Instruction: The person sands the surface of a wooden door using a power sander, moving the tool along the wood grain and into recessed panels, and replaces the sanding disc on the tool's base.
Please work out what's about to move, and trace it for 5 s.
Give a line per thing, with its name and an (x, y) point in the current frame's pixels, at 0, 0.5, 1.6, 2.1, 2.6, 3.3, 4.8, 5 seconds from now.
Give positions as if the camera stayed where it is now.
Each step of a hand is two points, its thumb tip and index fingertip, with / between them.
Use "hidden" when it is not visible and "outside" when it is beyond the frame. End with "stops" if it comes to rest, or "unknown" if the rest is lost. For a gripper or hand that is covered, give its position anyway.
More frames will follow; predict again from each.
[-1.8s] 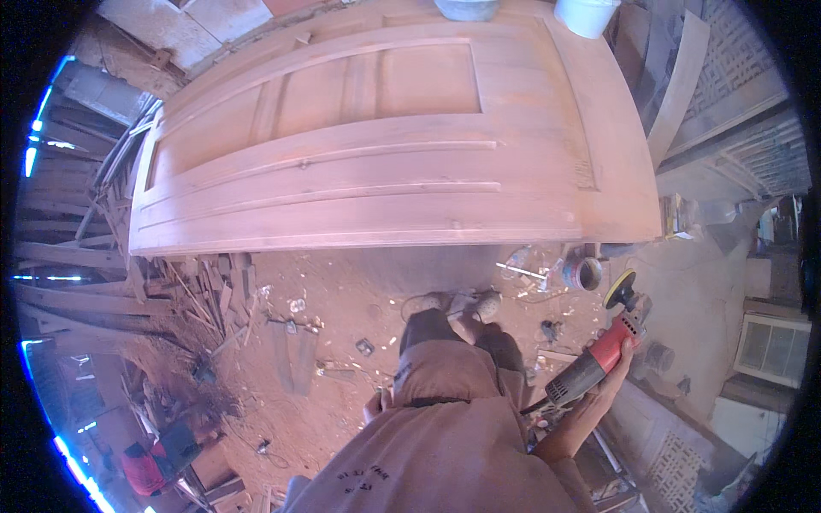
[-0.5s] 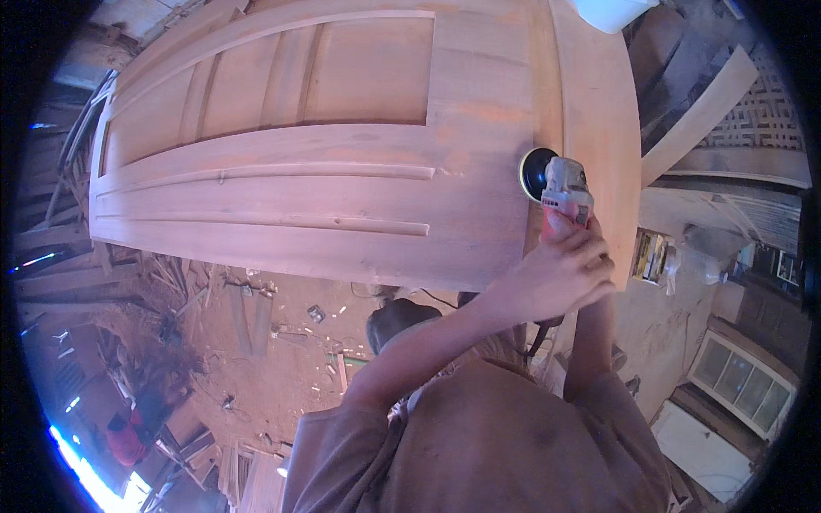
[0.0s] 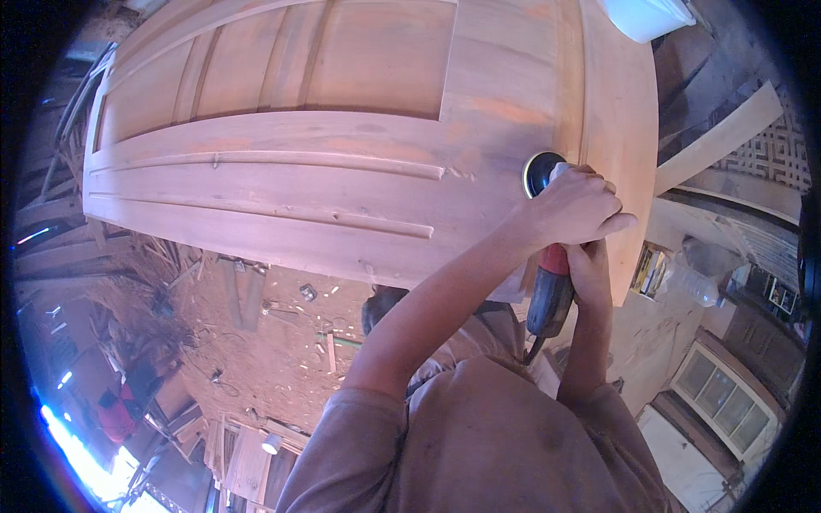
red and black power sander: (554, 254) (535, 254) (527, 240) (377, 205) (324, 202) (594, 259) (379, 252) (376, 222)
left hand: (629, 226)/(599, 215) (614, 221)/(578, 218) (603, 204)/(574, 199) (426, 135)/(406, 146) (333, 113)/(327, 132) (637, 308)/(633, 287) (224, 349)/(221, 337) (233, 335)/(231, 320)
right hand: (563, 228)/(572, 210) (540, 230)/(553, 208) (528, 218)/(543, 194) (371, 178)/(385, 163) (305, 172)/(331, 155) (606, 249)/(605, 234) (359, 223)/(391, 205) (357, 193)/(388, 182)

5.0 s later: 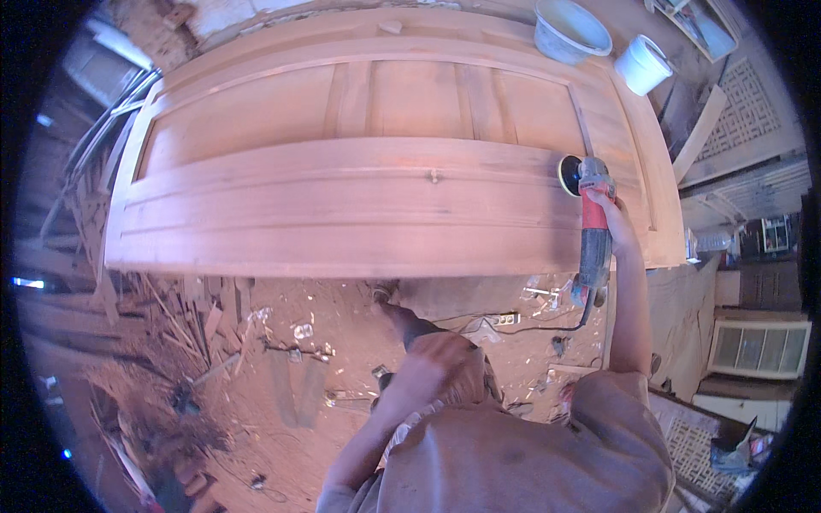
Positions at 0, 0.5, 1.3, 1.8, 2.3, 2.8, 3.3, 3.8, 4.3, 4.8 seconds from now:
red and black power sander: (594, 218) (590, 211) (552, 205) (504, 201) (471, 203) (422, 193) (358, 190) (299, 195) (255, 196) (223, 201)
left hand: (461, 370)/(464, 349) (625, 199)/(616, 191) (581, 179)/(573, 176) (531, 173)/(523, 167) (501, 176)/(493, 168) (447, 160)/(440, 155) (384, 155)/(381, 149) (316, 157)/(315, 151) (266, 158)/(267, 154) (226, 165)/(226, 163)
right hand: (592, 195)/(589, 194) (600, 206)/(605, 199) (549, 199)/(557, 191) (496, 196)/(514, 183) (462, 198)/(483, 184) (415, 190)/(430, 176) (352, 185)/(371, 163) (300, 191)/(316, 168) (256, 189)/(269, 169) (229, 203)/(244, 177)

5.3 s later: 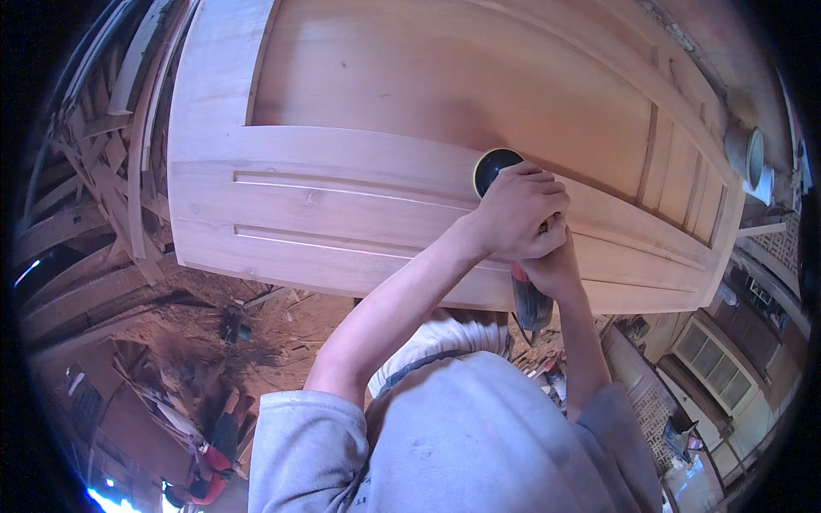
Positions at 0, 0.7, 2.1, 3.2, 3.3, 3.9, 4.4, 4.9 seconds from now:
red and black power sander: (522, 258) (431, 244) (216, 201) (261, 207) (276, 210) (520, 254) (619, 266) (593, 255)
left hand: (557, 230)/(551, 217) (455, 196)/(448, 185) (140, 232)/(154, 240) (271, 163)/(269, 168) (294, 163)/(290, 169) (584, 225)/(566, 215) (662, 261)/(658, 252) (526, 327)/(532, 307)
right hand: (509, 248)/(528, 208) (420, 223)/(438, 190) (194, 223)/(233, 179) (245, 194)/(290, 163) (264, 193)/(308, 162) (512, 227)/(526, 213) (630, 248)/(633, 233) (605, 238)/(608, 223)

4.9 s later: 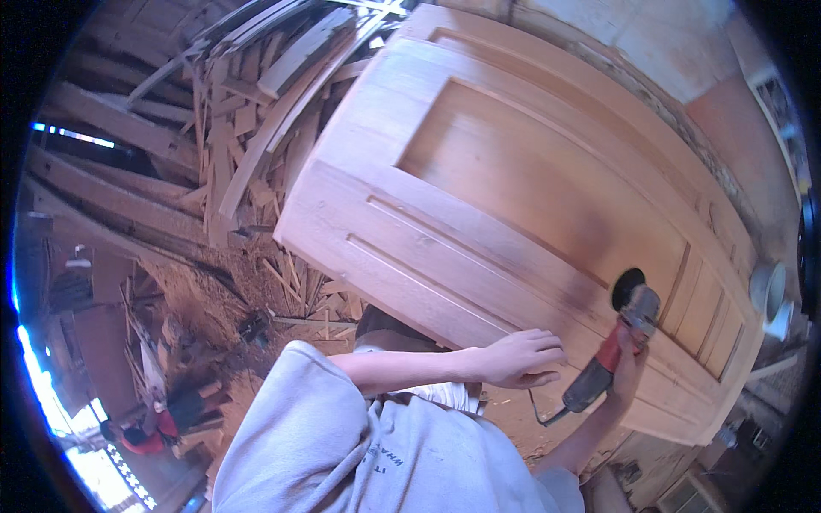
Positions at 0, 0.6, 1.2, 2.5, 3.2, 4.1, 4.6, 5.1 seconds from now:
red and black power sander: (613, 346) (408, 250) (338, 195) (369, 167) (365, 147) (387, 128) (387, 112) (434, 108)
left hand: (553, 379)/(562, 363) (449, 227)/(441, 222) (358, 146)/(356, 152) (403, 120)/(398, 125) (395, 93)/(389, 98) (421, 74)/(417, 81) (418, 59)/(415, 63) (474, 60)/(469, 64)
right hand: (625, 331)/(629, 324) (406, 236)/(438, 217) (344, 192)/(358, 181) (370, 152)/(390, 147) (362, 124)/(378, 124) (385, 101)/(394, 115) (388, 88)/(395, 98) (431, 82)/(446, 92)

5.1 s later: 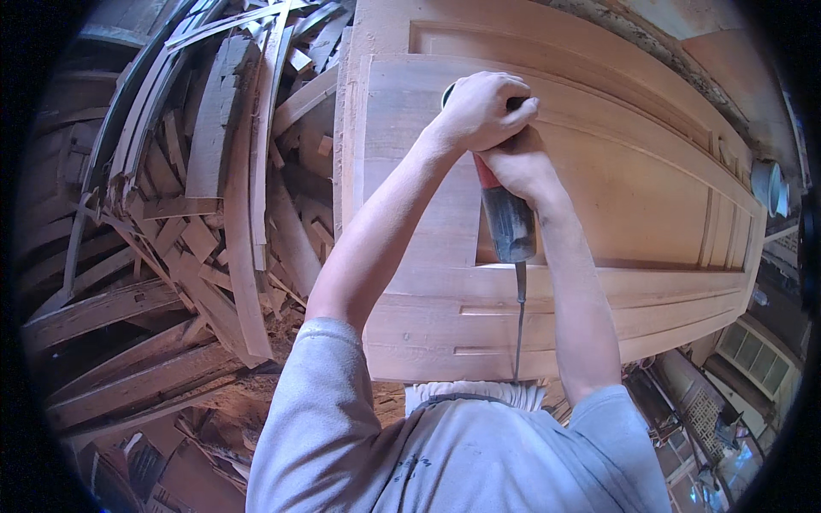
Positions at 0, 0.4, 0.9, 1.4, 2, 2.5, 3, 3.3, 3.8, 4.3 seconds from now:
red and black power sander: (495, 186) (417, 162) (507, 162) (595, 174) (688, 202) (577, 151) (572, 149) (606, 159) (667, 182) (684, 183)
left hand: (535, 103)/(516, 100) (424, 66)/(415, 72) (542, 81)/(529, 79) (633, 122)/(618, 118) (701, 195)/(693, 179) (564, 193)/(576, 180) (569, 178)/(582, 171) (602, 185)/(613, 181) (662, 209)/(666, 206) (684, 207)/(686, 206)
right hand: (469, 142)/(483, 141) (383, 117)/(398, 124) (479, 109)/(489, 117) (583, 132)/(583, 130) (690, 178)/(679, 175) (559, 135)/(587, 116) (551, 118)/(576, 113) (595, 129)/(609, 130) (660, 159)/(663, 160) (679, 164)/(681, 164)

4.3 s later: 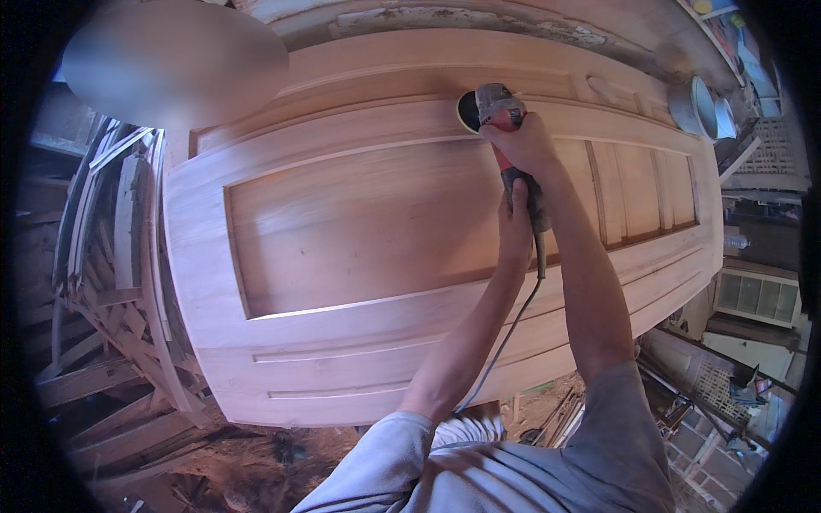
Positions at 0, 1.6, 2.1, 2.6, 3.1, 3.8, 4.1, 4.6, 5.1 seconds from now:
red and black power sander: (511, 151) (414, 185) (474, 333) (545, 426) (577, 451) (614, 445) (647, 427) (674, 393) (690, 372)
round sanding disc: hidden hidden hidden (570, 378) (602, 421) (627, 405) (662, 393) (685, 362) (703, 348)
left hand: (516, 181)/(530, 179) (424, 227)/(436, 223) (460, 395)/(450, 363) (514, 429)/(515, 419) (579, 425)/(589, 429) (620, 411)/(620, 419) (654, 391)/(652, 405) (677, 362)/(676, 375) (696, 348)/(700, 357)
right hand: (487, 131)/(505, 129) (394, 161)/(409, 159) (519, 325)/(460, 316) (577, 424)/(546, 416) (596, 445)/(581, 446) (629, 442)/(621, 436) (660, 425)/(654, 414) (686, 383)/(676, 377) (700, 367)/(694, 362)

